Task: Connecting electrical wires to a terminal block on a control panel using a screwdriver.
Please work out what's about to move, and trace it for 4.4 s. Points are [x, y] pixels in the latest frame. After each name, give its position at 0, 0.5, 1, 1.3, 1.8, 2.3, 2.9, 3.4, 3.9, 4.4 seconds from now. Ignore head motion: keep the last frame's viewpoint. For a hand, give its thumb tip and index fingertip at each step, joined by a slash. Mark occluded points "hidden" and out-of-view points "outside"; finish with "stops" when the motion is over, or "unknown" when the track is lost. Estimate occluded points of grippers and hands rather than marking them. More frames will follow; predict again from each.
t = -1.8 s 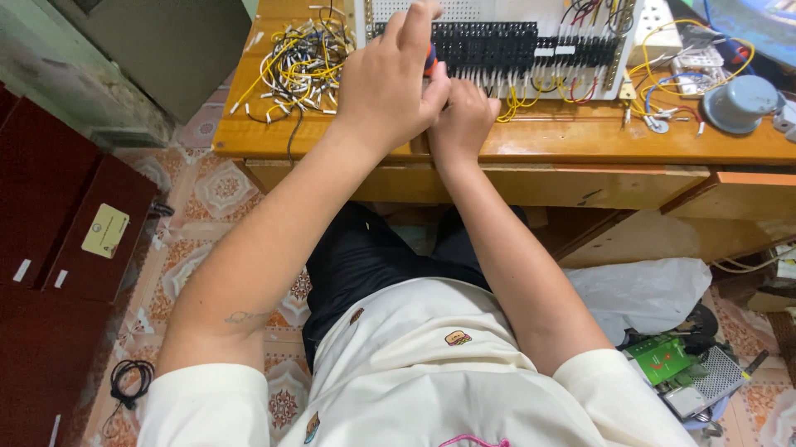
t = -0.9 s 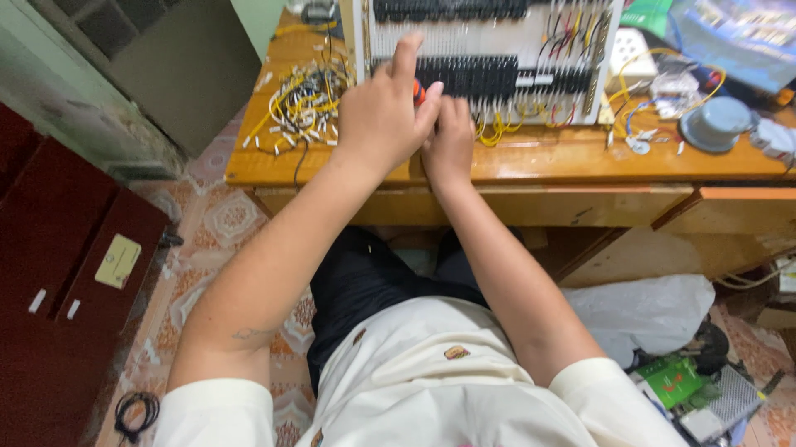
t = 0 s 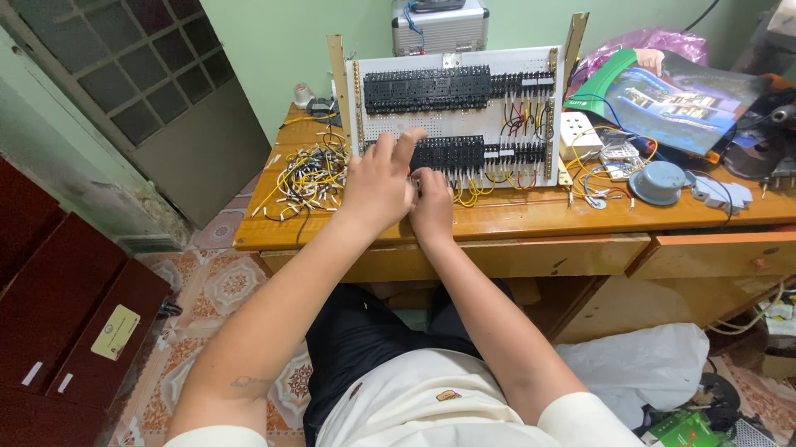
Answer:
orange and blue screwdriver: [409, 178] hidden hidden hidden hidden hidden [384, 234] [380, 348] stops
left hand: [405, 179]/[420, 130] [420, 181]/[423, 134] [424, 173]/[434, 130] [410, 172]/[437, 133] [422, 169]/[428, 117] [413, 171]/[434, 132] [379, 240]/[373, 225] [360, 344]/[363, 339] stops
right hand: [411, 190]/[412, 178] [407, 192]/[412, 181] [409, 190]/[412, 185] [409, 190]/[410, 180] [408, 191]/[413, 184] [410, 188]/[412, 183] [423, 197]/[421, 184] [433, 198]/[426, 193] [357, 192]/[356, 191] [330, 202]/[341, 200]

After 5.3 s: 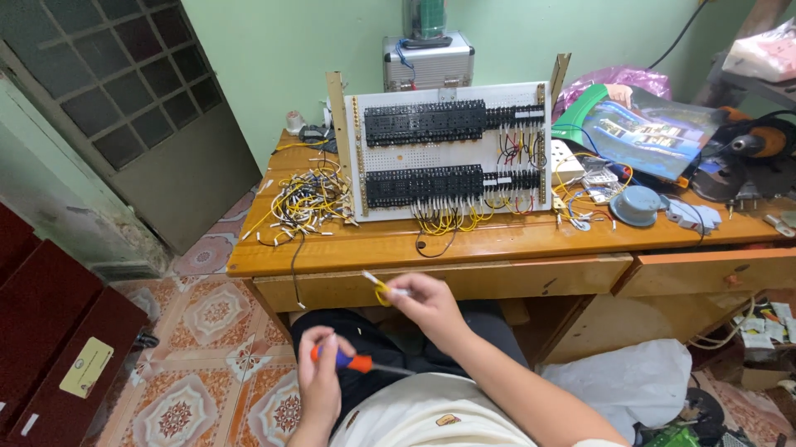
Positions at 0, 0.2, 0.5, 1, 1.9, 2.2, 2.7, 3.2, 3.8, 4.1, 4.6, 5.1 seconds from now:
orange and blue screwdriver: [361, 364] [389, 344] [416, 345] [410, 364] [390, 361] [400, 368] [407, 381] [400, 365] [393, 349] [410, 357] [404, 271] [419, 195]
short yellow wire with white ends: [382, 293] [409, 329] [451, 347] [464, 376] [447, 368] [457, 362] [456, 380] [446, 378] [418, 292] [415, 231] stops
left hand: [330, 338]/[331, 334] [395, 315]/[400, 315] [446, 340]/[449, 341] [445, 366]/[438, 366] [419, 352]/[405, 359] [431, 362]/[434, 343] [443, 377]/[446, 384] [429, 370]/[443, 385] [401, 360]/[397, 311] [419, 361]/[428, 335] [421, 278]/[408, 250] [426, 201]/[421, 176]
right hand: [389, 295]/[386, 293] [419, 327]/[418, 331] [455, 346]/[454, 347] [486, 351]/[459, 340] [485, 354]/[482, 370] [476, 329]/[472, 338] [463, 344]/[460, 349] [458, 349]/[465, 360] [438, 275]/[432, 268] [429, 209]/[426, 206] [424, 215]/[426, 213] [426, 215]/[427, 214]

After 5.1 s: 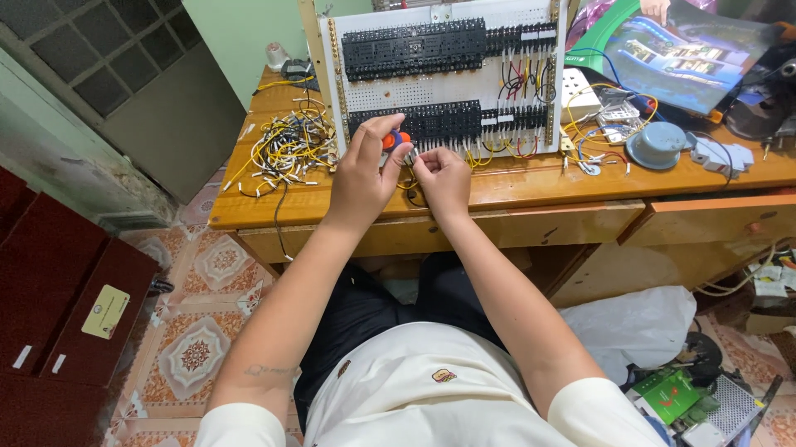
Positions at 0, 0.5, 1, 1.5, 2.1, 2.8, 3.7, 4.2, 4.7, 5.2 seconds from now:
orange and blue screwdriver: [399, 140] [404, 142] [409, 144] [409, 144] hidden hidden hidden hidden [391, 157] [300, 133]
left hand: [408, 146]/[400, 117] [431, 164]/[442, 159] [411, 149]/[420, 111] [428, 142]/[421, 110] [415, 129]/[409, 101] [414, 143]/[420, 85] [413, 148]/[429, 89] [416, 154]/[457, 112] [388, 138]/[389, 120] [278, 144]/[273, 139]
right hand: [417, 162]/[418, 161] [416, 164]/[419, 164] [413, 161]/[416, 161] [412, 157]/[419, 166] [413, 143]/[416, 172] [415, 150]/[410, 159] [413, 154]/[411, 157] [415, 156]/[412, 163] [408, 158]/[411, 159] [409, 165]/[415, 157]

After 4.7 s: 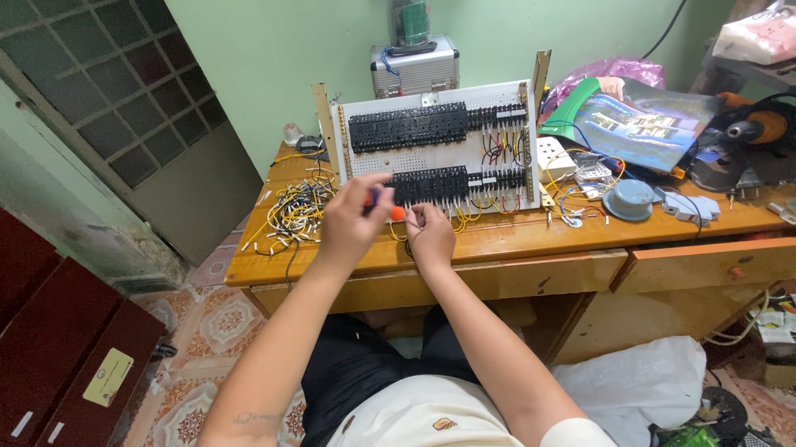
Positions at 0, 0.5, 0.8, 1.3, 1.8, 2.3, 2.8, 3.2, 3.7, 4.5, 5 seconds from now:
orange and blue screwdriver: [394, 212] [314, 195] [328, 221] [340, 215] [349, 218] [351, 218] [352, 221] [348, 220] [347, 218] [340, 213] [363, 216]
short yellow wire with white ends: [397, 236] [396, 237] [393, 234] [387, 242] [377, 247] [384, 237] [388, 234] [384, 232] [381, 219] [383, 225] hidden
left hand: [391, 196]/[392, 181] [294, 204]/[290, 200] [289, 206]/[293, 199] [324, 208]/[303, 195] [335, 210]/[315, 192] [336, 211]/[317, 192] [337, 211]/[319, 193] [332, 209]/[312, 192] [331, 208]/[307, 191] [319, 208]/[301, 195] [363, 219]/[357, 205]
right hand: [409, 214]/[412, 215] [411, 221]/[416, 213] [404, 230]/[404, 226] [388, 233]/[401, 239] [373, 253]/[387, 246] [381, 239]/[388, 243] [384, 238]/[392, 242] [376, 236]/[386, 234] [373, 221]/[377, 220] [378, 229]/[383, 227] [385, 225]/[389, 227]

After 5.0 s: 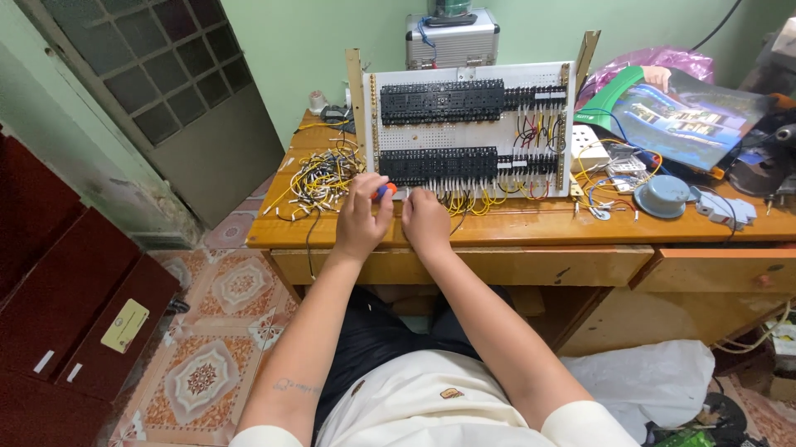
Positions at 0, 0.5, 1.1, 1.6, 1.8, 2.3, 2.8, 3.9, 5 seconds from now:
orange and blue screwdriver: [389, 190] [399, 183] [400, 191] [402, 192] [403, 189] [407, 182] [404, 184] hidden hidden
left hand: [389, 193]/[384, 179] [399, 185]/[396, 172] [402, 188]/[403, 178] [401, 189]/[403, 177] [408, 192]/[415, 173] [411, 188]/[407, 155] [400, 188]/[405, 167] [397, 195]/[415, 159] [398, 193]/[418, 173]

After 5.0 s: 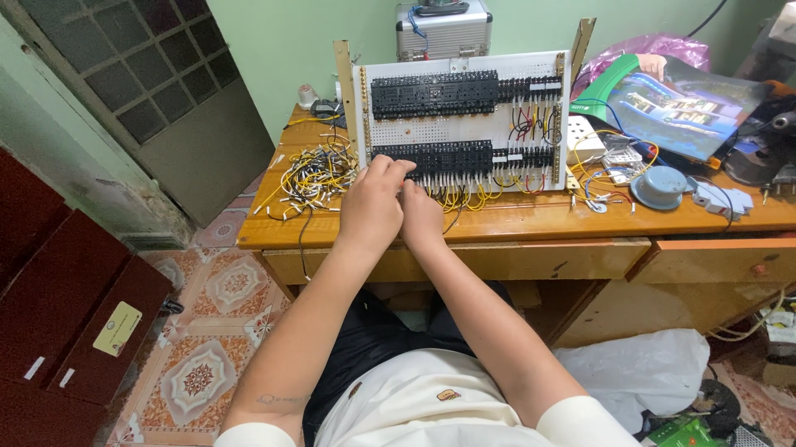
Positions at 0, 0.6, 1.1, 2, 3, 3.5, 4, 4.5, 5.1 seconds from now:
orange and blue screwdriver: hidden [396, 178] hidden hidden hidden [272, 220] stops
left hand: [391, 189]/[411, 168] [402, 171]/[389, 141] [390, 176]/[388, 134] [396, 182]/[419, 145] [292, 141]/[300, 120] [321, 183]/[313, 180] [329, 194]/[323, 190] [335, 190]/[332, 180] [346, 198]/[343, 194]

